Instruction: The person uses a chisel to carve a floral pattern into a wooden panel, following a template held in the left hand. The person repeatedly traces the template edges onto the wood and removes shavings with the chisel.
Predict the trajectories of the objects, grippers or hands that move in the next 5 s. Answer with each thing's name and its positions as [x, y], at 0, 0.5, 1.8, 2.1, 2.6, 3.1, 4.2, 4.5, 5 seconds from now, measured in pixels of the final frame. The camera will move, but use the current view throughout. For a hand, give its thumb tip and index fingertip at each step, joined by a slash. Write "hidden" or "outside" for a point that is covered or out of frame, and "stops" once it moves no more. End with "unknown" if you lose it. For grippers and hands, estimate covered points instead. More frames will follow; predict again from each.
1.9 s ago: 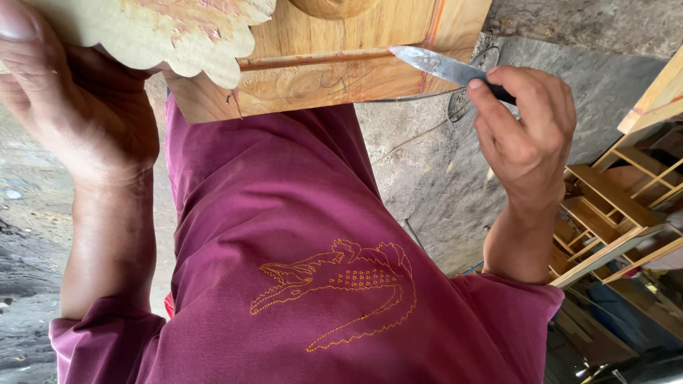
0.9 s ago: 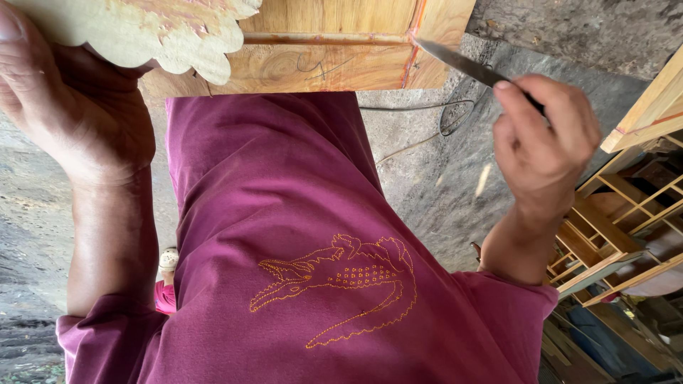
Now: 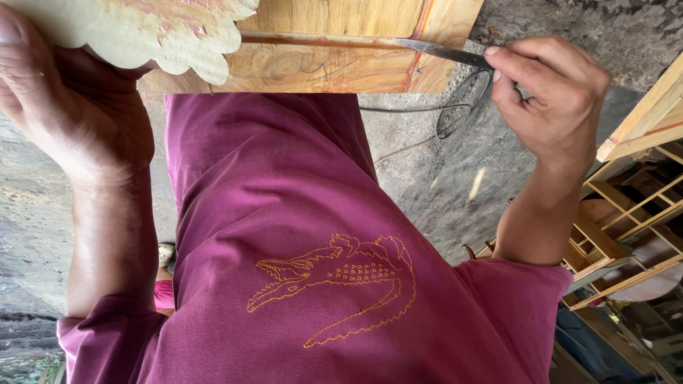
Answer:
scalloped wooden palette with pink putty: [158, 11] [152, 10] outside outside [170, 3] [211, 76] outside outside outside
black-handled knife: [463, 57] [447, 56] [311, 56] [327, 49] [324, 23] [388, 43] [414, 60] [386, 54] [411, 29]
left hand: [18, 45]/[65, 64] outside/[11, 14] [98, 43]/outside [96, 54]/outside [100, 90]/[85, 17] [160, 130]/[158, 80] outside [20, 1]/outside [51, 10]/[73, 4]
right hand: [513, 68]/[495, 56] [488, 59]/[477, 49] [349, 79]/[339, 49] [364, 77]/[354, 45] [362, 65]/[355, 31] [411, 72]/[410, 45] [443, 85]/[434, 61] [419, 74]/[405, 53] [442, 55]/[427, 30]

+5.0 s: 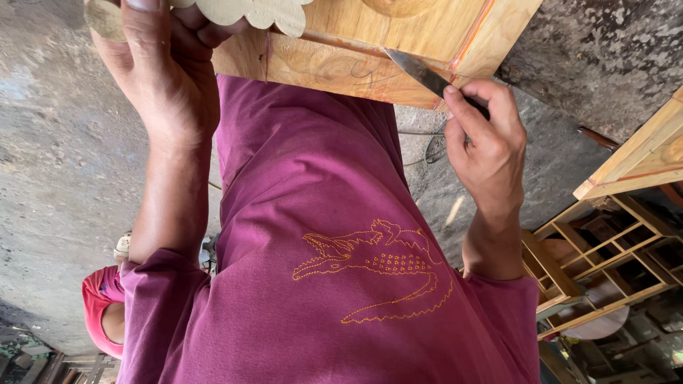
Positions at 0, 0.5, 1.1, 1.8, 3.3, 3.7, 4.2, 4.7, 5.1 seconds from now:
scalloped wooden palette with pink putty: [248, 9] [261, 10] [265, 12] [268, 15] [271, 13] [270, 13] [269, 13] [262, 14] outside
black-handled knife: [437, 83] [456, 86] [453, 85] [443, 88] [449, 84] [449, 92] [446, 90] [455, 91] [455, 99]
left hand: outside [139, 5]/outside [141, 11]/outside [142, 16]/outside [141, 18]/outside [134, 13]/outside [127, 14]/[130, 0] [127, 15]/[135, 2] [218, 17]/outside
right hand: [456, 109]/[450, 89] [475, 108]/[472, 96] [469, 113]/[466, 101] [470, 119]/[464, 103] [474, 110]/[463, 91] [463, 119]/[462, 91] [462, 116]/[463, 93] [473, 116]/[472, 94] [470, 117]/[471, 103]

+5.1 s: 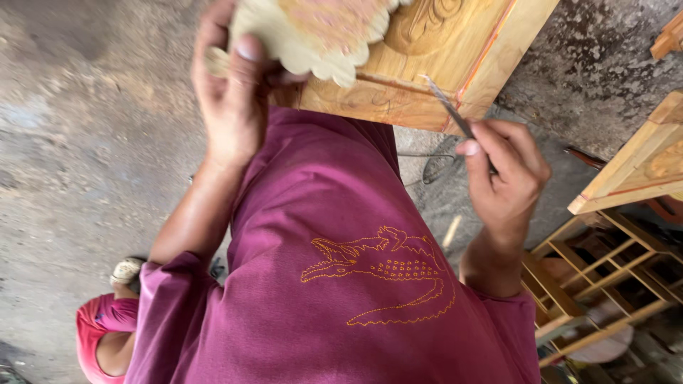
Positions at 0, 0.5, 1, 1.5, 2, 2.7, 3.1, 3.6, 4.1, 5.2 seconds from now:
scalloped wooden palette with pink putty: [315, 21] [335, 11] [339, 24] [349, 33] [270, 14] [254, 26] [318, 33] [331, 27] [334, 25] [302, 28]
black-handled knife: [457, 117] [397, 100] [411, 72] [411, 58] [465, 108] [449, 109] [422, 114] [444, 84] [394, 92] [433, 106]
left hand: [244, 47]/[247, 13] [264, 52]/[261, 6] [262, 58]/[260, 7] [287, 68]/[282, 19] [194, 37]/[189, 4] [178, 40]/[185, 35] [247, 53]/[250, 19] [271, 56]/[267, 14] [272, 62]/[265, 18] [240, 54]/[234, 22]
right hand: [471, 134]/[471, 120] [415, 118]/[415, 96] [426, 102]/[431, 76] [428, 92]/[432, 66] [479, 130]/[473, 114] [467, 122]/[464, 110] [443, 127]/[443, 113] [459, 115]/[458, 95] [408, 120]/[410, 100] [443, 128]/[445, 116]

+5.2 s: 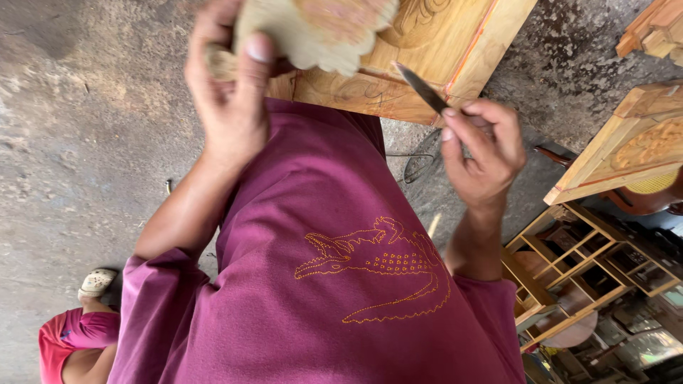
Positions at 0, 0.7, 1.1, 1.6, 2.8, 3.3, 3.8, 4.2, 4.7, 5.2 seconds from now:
scalloped wooden palette with pink putty: [318, 19] [238, 26] [239, 28] [231, 29] [227, 29] stops
black-handled knife: [437, 101] [439, 95] [444, 100] [441, 104] [448, 103] [450, 95] [443, 95] [439, 92] [460, 96] [446, 102]
left hand: [257, 42]/[248, 10] [155, 25]/[158, 31] [151, 20]/[146, 15] [149, 21]/[141, 11] [148, 22]/[147, 16] [151, 24]/[150, 18] [150, 24]/[149, 18] [147, 28]/[143, 19] [145, 30]/[137, 17] [142, 33]/[133, 17]
right hand: [445, 123]/[449, 111] [459, 113]/[448, 102] [455, 128]/[451, 111] [453, 133]/[448, 113] [473, 124]/[470, 113] [475, 105]/[472, 96] [461, 105]/[456, 90] [462, 106]/[457, 94] [478, 110]/[472, 99] [457, 127]/[456, 111]

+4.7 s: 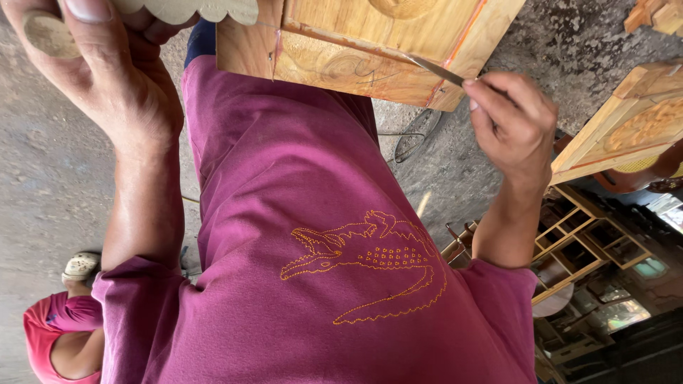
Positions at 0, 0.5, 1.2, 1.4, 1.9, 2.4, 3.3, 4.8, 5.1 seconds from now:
scalloped wooden palette with pink putty: [188, 7] [182, 9] [181, 11] [186, 12] [185, 15] [186, 14] [176, 11] stops
black-handled knife: [455, 78] [438, 85] [446, 86] [447, 83] [448, 94] [444, 90] [444, 86] [454, 88] [450, 91]
right hand: [473, 93]/[468, 81] [451, 112]/[450, 94] [460, 112]/[457, 97] [460, 98]/[456, 89] [463, 117]/[456, 100] [459, 114]/[453, 96] [455, 110]/[450, 91] [465, 112]/[463, 95] [466, 117]/[463, 99]

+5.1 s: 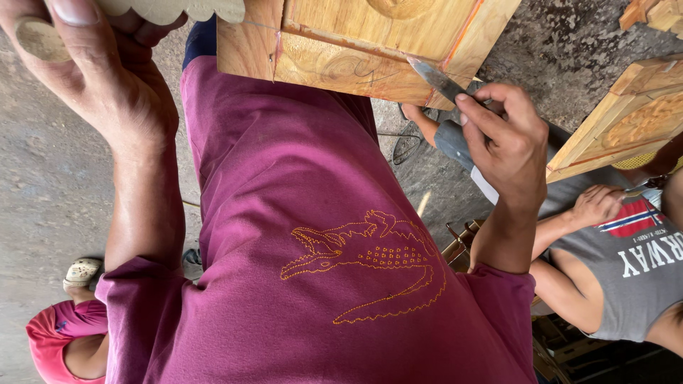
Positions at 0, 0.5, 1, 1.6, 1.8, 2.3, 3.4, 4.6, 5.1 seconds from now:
scalloped wooden palette with pink putty: [171, 7] [171, 8] [174, 10] [172, 10] [170, 11] [172, 9] outside outside outside
black-handled knife: [449, 89] [444, 82] [443, 87] [450, 88] [454, 92] [464, 95] [489, 115] [463, 83] [427, 106]
left hand: [70, 15]/outside [66, 17]/outside [73, 16]/outside [68, 17]/outside [70, 21]/outside [79, 18]/outside [115, 20]/outside outside outside
right hand: [466, 116]/[462, 97] [465, 99]/[462, 89] [453, 110]/[453, 94] [459, 110]/[458, 97] [465, 114]/[463, 100] [480, 119]/[480, 107] [488, 130]/[500, 119] [454, 106]/[489, 61] [423, 121]/[457, 93]

